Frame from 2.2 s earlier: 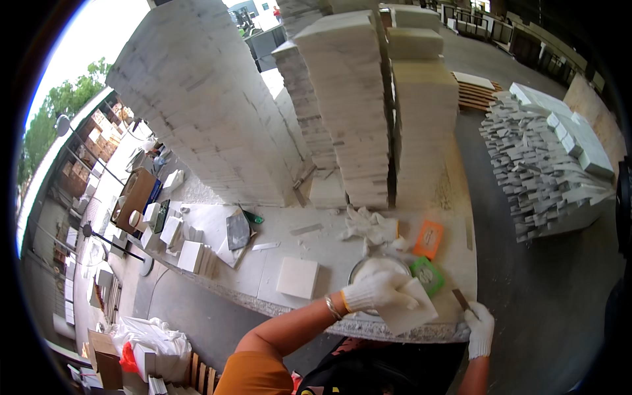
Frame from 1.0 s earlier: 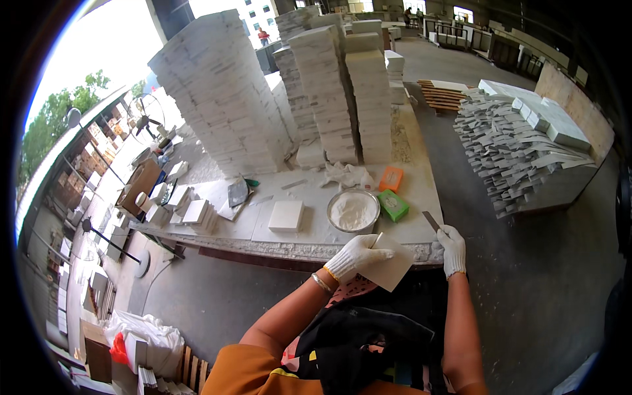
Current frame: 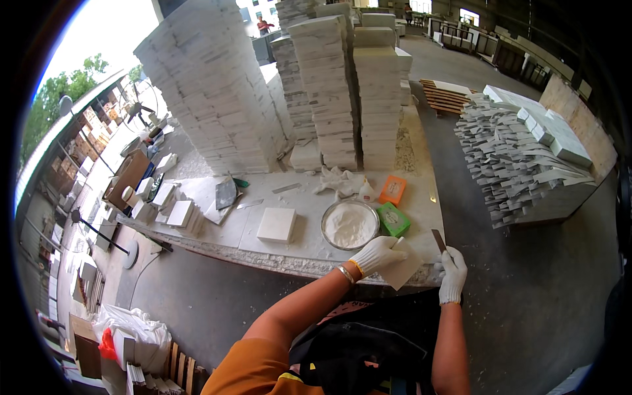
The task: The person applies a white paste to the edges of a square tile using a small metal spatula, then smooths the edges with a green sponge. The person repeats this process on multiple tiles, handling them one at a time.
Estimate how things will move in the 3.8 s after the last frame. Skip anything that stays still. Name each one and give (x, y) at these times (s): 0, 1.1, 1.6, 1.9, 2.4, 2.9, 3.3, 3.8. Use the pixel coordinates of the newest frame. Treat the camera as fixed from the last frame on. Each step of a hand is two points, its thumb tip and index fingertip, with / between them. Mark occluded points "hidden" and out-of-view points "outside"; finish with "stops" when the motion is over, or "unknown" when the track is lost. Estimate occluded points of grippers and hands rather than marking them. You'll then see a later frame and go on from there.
square white marble tile: (400, 265) (418, 256) (420, 253) (430, 246) stops
left hand: (404, 257)/(400, 253) (424, 255)/(426, 237) (414, 275)/(423, 234) (423, 267)/(432, 233) stops
right hand: (446, 253)/(444, 249) (453, 254)/(450, 250) (456, 255)/(452, 252) (460, 258)/(457, 254) (453, 261)/(449, 254) (452, 266)/(450, 254) stops

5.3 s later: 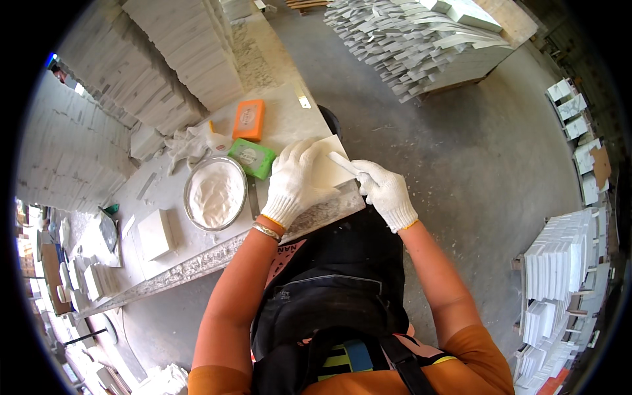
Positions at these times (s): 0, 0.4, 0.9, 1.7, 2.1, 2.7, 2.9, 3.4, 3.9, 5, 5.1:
small flat metal spatula blade: (346, 164) (345, 162) (341, 168) (348, 163) (357, 166) (325, 183) (319, 195) (308, 207) (351, 193) (395, 176) (395, 180)
left hand: (332, 188)/(320, 143) (329, 188)/(317, 143) (331, 190)/(319, 145) (336, 183)/(322, 142) (336, 179)/(318, 140) (336, 205)/(333, 205) (323, 211)/(321, 208) (324, 215)/(319, 219) (345, 214)/(343, 207) (334, 206)/(319, 170) (337, 201)/(321, 161)
right hand: (360, 176)/(355, 167) (361, 175)/(354, 164) (361, 177)/(355, 168) (359, 176)/(352, 168) (369, 185)/(367, 165) (335, 214)/(331, 177) (331, 226)/(327, 188) (337, 229)/(329, 206) (352, 206)/(351, 197) (398, 186)/(392, 174) (398, 188)/(393, 175)

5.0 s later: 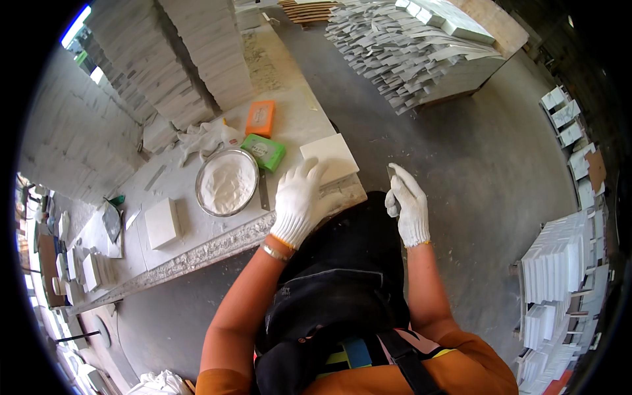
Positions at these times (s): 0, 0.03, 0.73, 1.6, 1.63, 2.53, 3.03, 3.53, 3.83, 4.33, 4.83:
square white marble tile: (329, 160) (330, 159) (327, 163) (321, 141) (323, 142) (332, 153) (329, 158) (307, 164) stops
small flat metal spatula blade: (392, 169) (393, 173) (383, 180) (417, 187) (418, 190) (412, 186) (407, 183) (401, 188) (400, 199) (379, 203) (376, 199)
left hand: (337, 197)/(323, 164) (340, 193)/(325, 156) (339, 174)/(326, 154) (314, 142)/(305, 115) (313, 143)/(303, 115) (329, 161)/(325, 146) (323, 167)/(319, 151) (310, 171)/(303, 156) stops
right hand: (395, 177)/(389, 169) (396, 179)/(390, 170) (384, 183)/(379, 173) (417, 193)/(415, 182) (417, 194)/(415, 184) (437, 216)/(445, 201) (405, 199)/(408, 176) (400, 201)/(394, 192) (398, 206)/(392, 202) (382, 207)/(373, 204) (377, 206)/(368, 204)

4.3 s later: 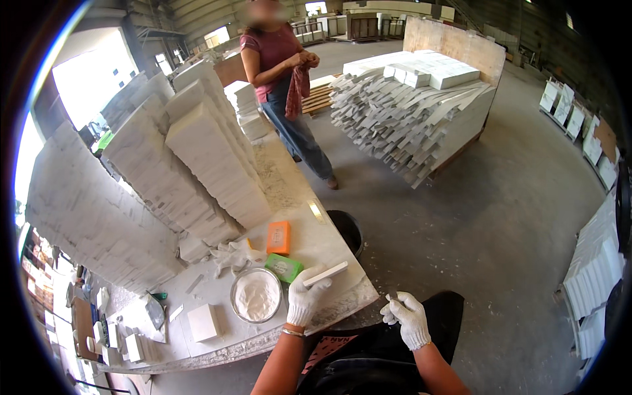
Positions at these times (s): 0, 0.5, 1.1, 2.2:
small flat metal spatula blade: (392, 297) (392, 291) (383, 294) (379, 294)

